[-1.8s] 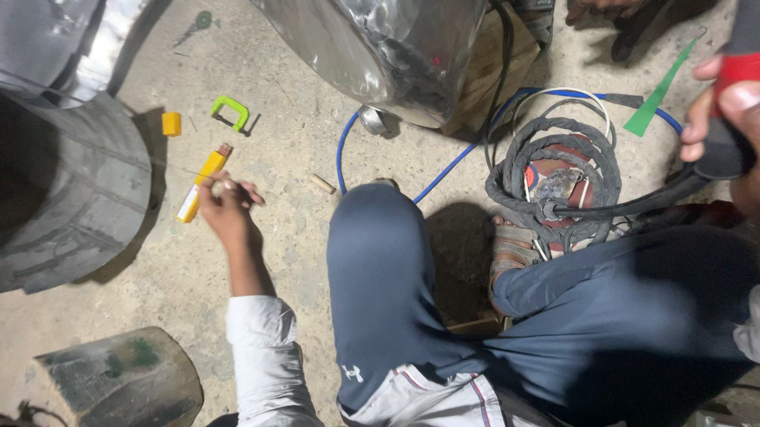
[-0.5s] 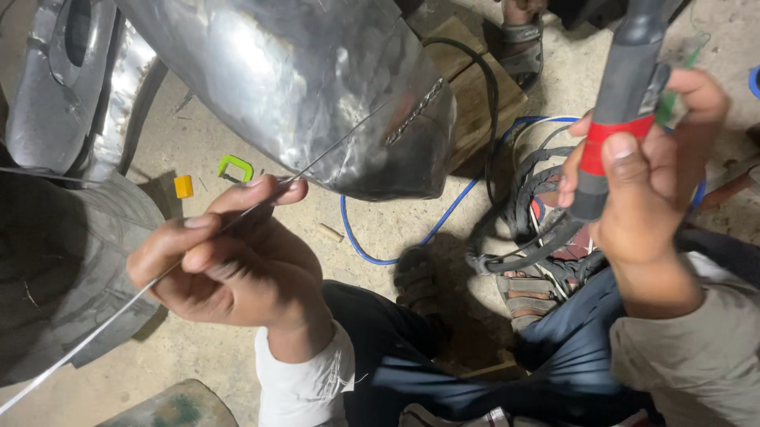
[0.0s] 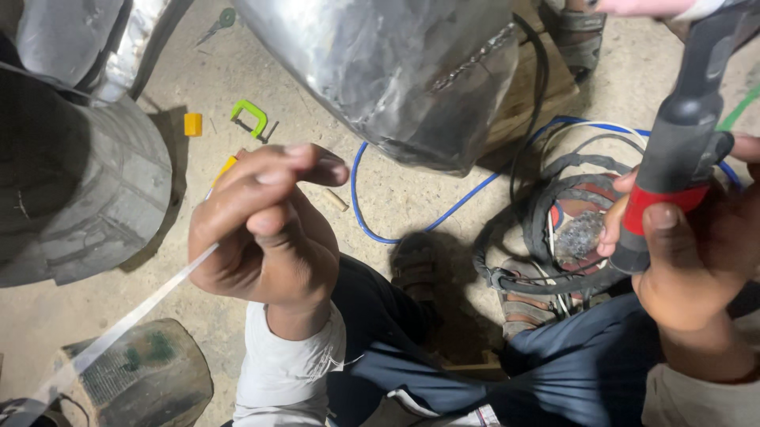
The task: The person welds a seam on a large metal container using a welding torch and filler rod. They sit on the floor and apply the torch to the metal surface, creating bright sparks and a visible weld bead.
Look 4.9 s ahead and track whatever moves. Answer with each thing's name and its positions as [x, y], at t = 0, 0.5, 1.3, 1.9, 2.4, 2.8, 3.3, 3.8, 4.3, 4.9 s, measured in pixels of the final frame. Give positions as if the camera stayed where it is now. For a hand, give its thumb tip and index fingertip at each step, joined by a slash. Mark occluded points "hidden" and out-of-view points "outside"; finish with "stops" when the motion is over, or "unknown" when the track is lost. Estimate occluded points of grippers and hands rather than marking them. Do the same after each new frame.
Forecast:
black welding torch with pink nozzle and red tape: [688, 116] [660, 124] [584, 143] [579, 146] [562, 148] [553, 144] [558, 146] [548, 145] [558, 153] [550, 154]
thin metal filler rod: [226, 241] [270, 227] [273, 231] [253, 220] [275, 195] [278, 192] [279, 196] [284, 197] stops
left hand: [266, 218]/[266, 172] [280, 216]/[281, 186] [294, 216]/[298, 194] [260, 224]/[271, 200] [260, 209]/[277, 186] [271, 204]/[283, 180] [272, 206]/[283, 182] [281, 200]/[289, 182] [275, 205]/[287, 187] [281, 202]/[293, 186]
right hand: [668, 213]/[686, 156] [636, 214]/[623, 202] [575, 216]/[633, 164] [555, 214]/[620, 158] [531, 219]/[599, 173] [520, 216]/[590, 179] [523, 216]/[595, 181] [510, 207]/[554, 176] [521, 220]/[584, 191] [516, 221]/[569, 188]

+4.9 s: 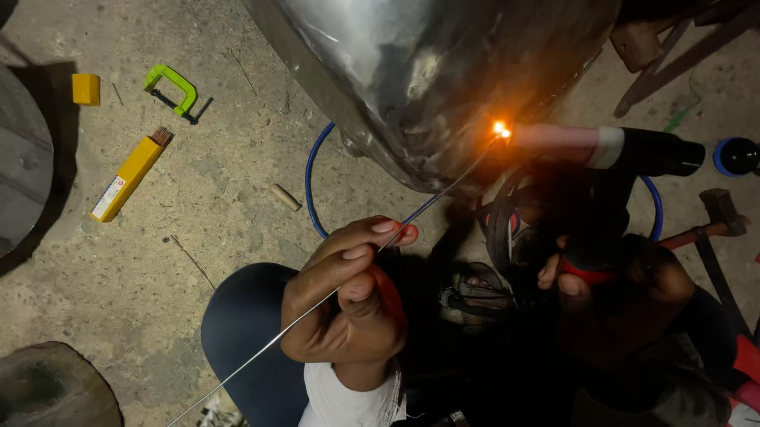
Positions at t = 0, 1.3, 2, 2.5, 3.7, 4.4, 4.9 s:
thin metal filler rod: [354, 274] [359, 266] [359, 267] [358, 271] [359, 266] [364, 262] [355, 265]
left hand: [357, 282]/[356, 250] [365, 270]/[362, 240] [358, 287]/[354, 245] [356, 292]/[353, 250] [361, 279]/[356, 246] [374, 272]/[362, 235] [351, 283]/[349, 245]
right hand: [565, 276]/[620, 250] [565, 277]/[630, 252] [552, 281]/[620, 252] [547, 280]/[616, 253] [551, 281]/[612, 256] [547, 283]/[623, 260] [553, 281]/[630, 266]

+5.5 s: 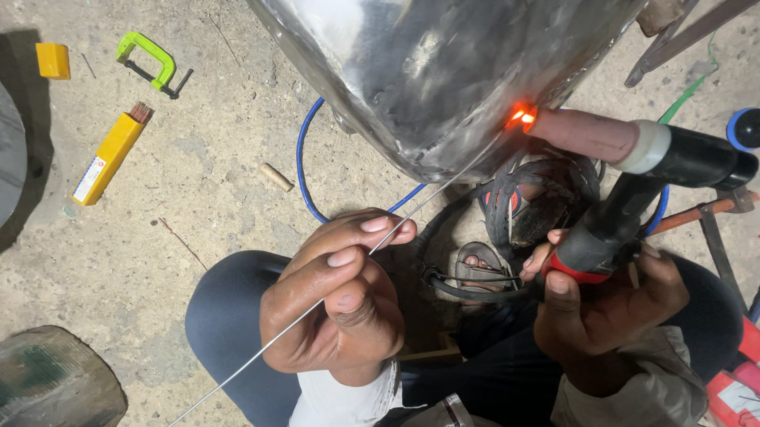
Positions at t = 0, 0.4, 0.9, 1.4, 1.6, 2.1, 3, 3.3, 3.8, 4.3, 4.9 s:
left hand: [342, 302]/[339, 254] [346, 302]/[340, 255] [356, 293]/[345, 249] [359, 286]/[345, 244] [350, 295]/[340, 248] [346, 306]/[342, 256] [352, 294]/[341, 248] [352, 286]/[342, 242] [352, 286]/[341, 244] [342, 302]/[332, 258] [340, 294]/[336, 250]
right hand: [554, 274]/[633, 253] [553, 274]/[634, 257] [558, 274]/[639, 261] [555, 276]/[637, 257] [555, 279]/[639, 256] [555, 280]/[638, 266] [556, 278]/[628, 255] [557, 271]/[622, 245] [556, 279]/[644, 260] [555, 276]/[648, 261] [556, 280]/[640, 258]

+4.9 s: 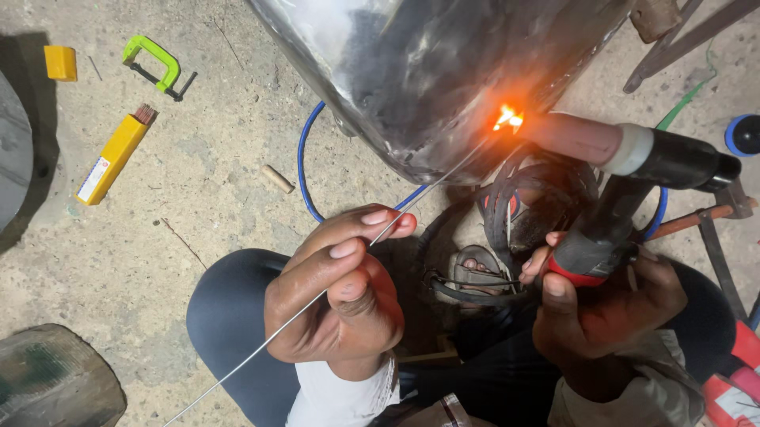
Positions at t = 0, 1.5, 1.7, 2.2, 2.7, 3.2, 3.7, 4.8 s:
left hand: [347, 286]/[343, 245] [351, 278]/[346, 239] [354, 278]/[348, 239] [354, 267]/[344, 235] [348, 283]/[339, 244] [354, 259]/[346, 236] [357, 268]/[352, 235] [355, 258]/[355, 227]

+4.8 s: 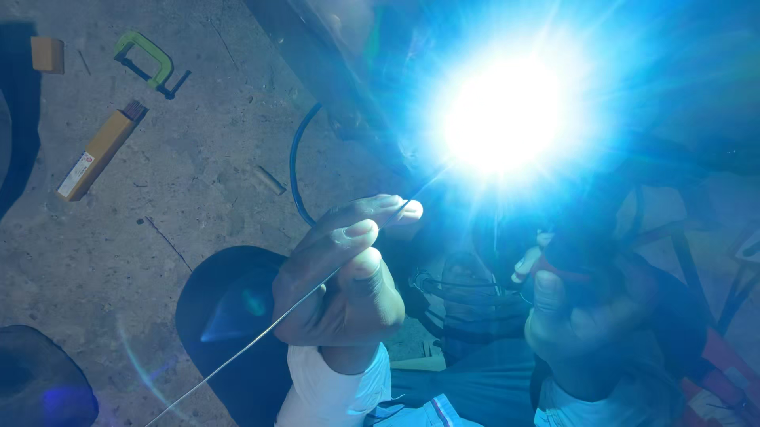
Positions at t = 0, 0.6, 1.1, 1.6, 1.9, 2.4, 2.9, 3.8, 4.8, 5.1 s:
black welding torch with pink nozzle and red tape: [593, 212] [601, 215] [618, 216] [598, 215] [606, 216] [632, 208] [643, 208] [631, 208] [626, 208] [620, 209]
thin metal filler rod: [357, 248] [364, 253] [363, 253] [367, 247] [362, 250] [368, 252] [382, 250] [378, 261] [367, 265] [373, 261]
left hand: [363, 245]/[363, 216] [382, 253]/[375, 222] [364, 265]/[358, 226] [371, 260]/[361, 224] [365, 266]/[358, 227] [371, 270]/[361, 230] [385, 266]/[378, 227] [381, 272]/[372, 232] [371, 275]/[361, 236] [379, 271]/[373, 232]
right hand: [537, 277]/[605, 253] [544, 275]/[615, 256] [557, 280]/[637, 254] [544, 279]/[614, 258] [547, 279]/[618, 256] [575, 278]/[638, 240] [589, 273]/[647, 242] [583, 276]/[655, 236] [577, 277]/[648, 240] [574, 277]/[646, 243]

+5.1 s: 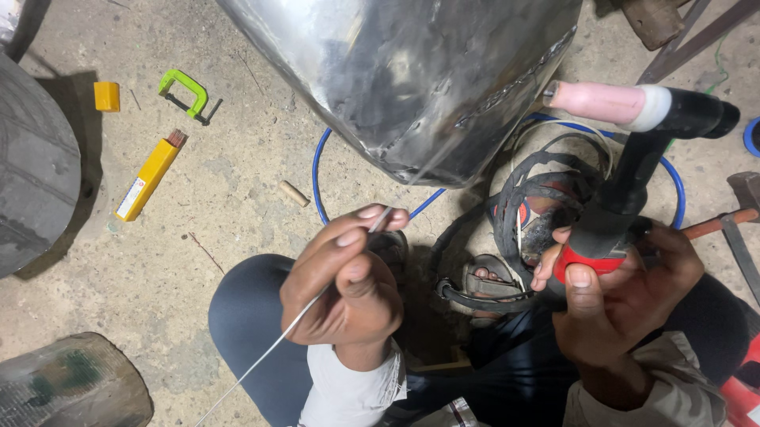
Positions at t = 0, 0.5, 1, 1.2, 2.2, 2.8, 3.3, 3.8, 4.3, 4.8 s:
black welding torch with pink nozzle and red tape: [622, 196] [618, 194] [613, 195] [605, 198] [593, 208] [591, 209] [593, 209] [596, 211] [580, 215] [581, 216]
thin metal filler rod: [349, 257] [338, 256] [334, 263] [343, 260] [347, 256] [350, 256] [349, 258] [346, 261] [335, 269] [337, 271]
left hand: [353, 266]/[350, 232] [350, 265]/[347, 231] [343, 276]/[334, 242] [348, 274]/[341, 239] [353, 265]/[348, 232] [354, 268]/[352, 232] [351, 260]/[351, 226] [349, 267]/[348, 231] [341, 282]/[337, 248] [344, 276]/[340, 243]
right hand: [579, 269]/[653, 230] [576, 268]/[651, 227] [574, 268]/[644, 230] [568, 270]/[641, 234] [551, 276]/[624, 246] [548, 274]/[617, 248] [548, 271]/[565, 240] [551, 278]/[618, 250] [538, 271]/[559, 252] [547, 281]/[552, 280]

